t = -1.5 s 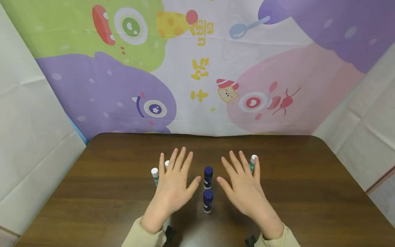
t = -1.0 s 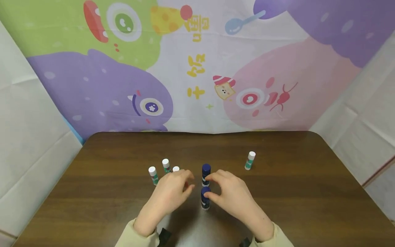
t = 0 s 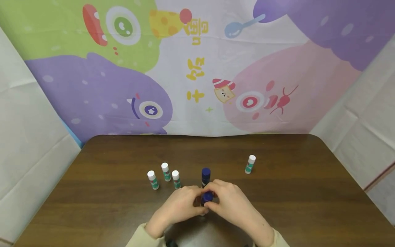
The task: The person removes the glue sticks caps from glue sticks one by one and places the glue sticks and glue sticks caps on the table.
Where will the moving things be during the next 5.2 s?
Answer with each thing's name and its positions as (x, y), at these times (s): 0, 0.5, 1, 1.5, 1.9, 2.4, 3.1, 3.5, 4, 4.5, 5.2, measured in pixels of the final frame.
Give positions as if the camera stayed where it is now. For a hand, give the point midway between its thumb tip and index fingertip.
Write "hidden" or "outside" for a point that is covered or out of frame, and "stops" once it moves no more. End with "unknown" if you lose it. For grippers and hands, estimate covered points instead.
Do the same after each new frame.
dark blue glue stick: (204, 204) (197, 195) (197, 189) (196, 186) (196, 185) (197, 185) (186, 175) (185, 173) (181, 167) (167, 161) (174, 165)
dark blue cap: (208, 197) (212, 192) (214, 190) (215, 185) (215, 185) (217, 184) (231, 174) (231, 174) (234, 171) (241, 168) (238, 167)
left hand: (204, 201) (199, 193) (200, 188) (200, 185) (200, 185) (200, 184) (189, 174) (187, 171) (181, 165) (170, 160) (177, 160)
right hand: (202, 195) (209, 191) (208, 188) (207, 184) (208, 184) (209, 183) (222, 174) (224, 174) (228, 170) (234, 166) (230, 164)

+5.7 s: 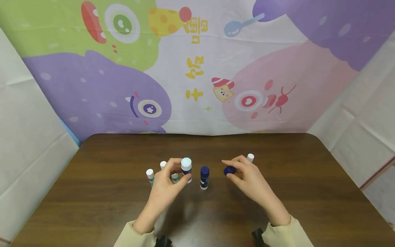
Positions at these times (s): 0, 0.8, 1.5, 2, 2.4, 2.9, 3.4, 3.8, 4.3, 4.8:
dark blue glue stick: (187, 172) (190, 181) (190, 186) stops
dark blue cap: (230, 171) (221, 178) (221, 182) (223, 185) stops
dark blue glue stick: (204, 182) (204, 182) (204, 182) (204, 182) (204, 182) (204, 182) (203, 181) (205, 182) (206, 175) (204, 169)
dark blue cap: (205, 172) (205, 172) (205, 172) (205, 172) (205, 172) (205, 172) (204, 171) (207, 172) (213, 168) (216, 166)
left hand: (188, 167) (191, 177) (191, 182) (190, 182) (191, 182) (191, 179) (192, 177) (194, 175) (198, 173) (202, 168)
right hand: (222, 166) (217, 175) (216, 178) (217, 183) (217, 183) (210, 174) (201, 171) (203, 172) (208, 168) (211, 165)

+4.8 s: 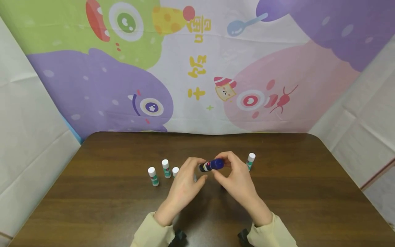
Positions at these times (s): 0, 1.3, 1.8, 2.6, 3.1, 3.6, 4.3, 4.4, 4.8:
left hand: (204, 166) (201, 162) (201, 161) (200, 162) (201, 163) (202, 164) (202, 165) (202, 165) (195, 162)

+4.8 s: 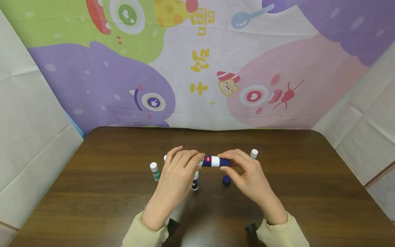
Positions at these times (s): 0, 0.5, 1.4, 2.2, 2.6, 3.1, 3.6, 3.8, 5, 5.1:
dark blue glue stick: (204, 161) (190, 151) (187, 167) (185, 181) (184, 184) (184, 186) stops
dark blue cap: (225, 163) (233, 158) (232, 170) (231, 181) (223, 191) (220, 194) (220, 191) stops
left hand: (197, 157) (186, 150) (187, 164) (181, 179) (180, 182) (182, 181) (183, 182) (178, 182) (177, 171) (177, 171)
right hand: (218, 161) (224, 157) (223, 167) (224, 180) (218, 188) (218, 189) (219, 186) (219, 185) (212, 178) (212, 176)

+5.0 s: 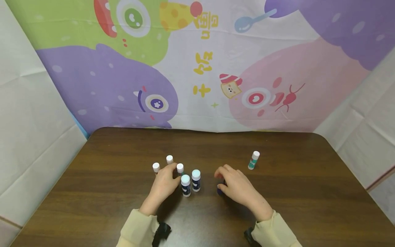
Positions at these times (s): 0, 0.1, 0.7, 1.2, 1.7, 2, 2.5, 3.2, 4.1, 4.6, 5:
green and white glue stick: (181, 174) (180, 175) (180, 167) (196, 167) (201, 167) (203, 168) (203, 168) (203, 167) (199, 167) (190, 162) (187, 162)
white cap: (180, 167) (180, 168) (186, 159) (208, 166) (213, 166) (216, 168) (216, 168) (219, 167) (216, 168) (218, 166) (224, 167)
left hand: (179, 172) (179, 172) (185, 162) (199, 164) (201, 162) (203, 164) (203, 164) (201, 163) (197, 164) (191, 159) (187, 159)
right hand: (214, 179) (214, 178) (209, 165) (205, 165) (207, 166) (209, 167) (209, 168) (209, 166) (206, 162) (208, 163) (216, 163)

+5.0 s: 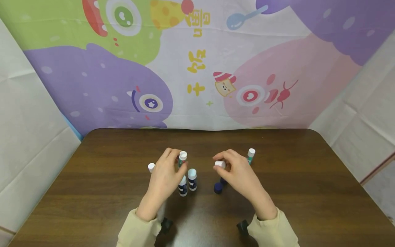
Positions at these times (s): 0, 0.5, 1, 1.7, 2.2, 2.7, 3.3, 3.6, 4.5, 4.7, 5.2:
green and white glue stick: (182, 161) (180, 164) (179, 167) (181, 172) (182, 172) (181, 172) (181, 172) (181, 172) (181, 172) (181, 172) hidden
white cap: (220, 165) (227, 167) (230, 169) (230, 187) (231, 188) stops
green and white glue stick: (151, 168) (151, 168) (151, 168) (151, 168) (151, 168) (151, 168) (151, 168) (154, 172) (151, 161) (153, 159) (186, 156)
left hand: (183, 158) (178, 160) (178, 165) (179, 169) (178, 171) (175, 166) (157, 161) (156, 173) (151, 163) (154, 161) (184, 156)
right hand: (211, 162) (221, 166) (226, 167) (227, 184) (227, 186) (226, 183) (225, 174) (224, 172) (214, 161) (211, 157) (204, 153)

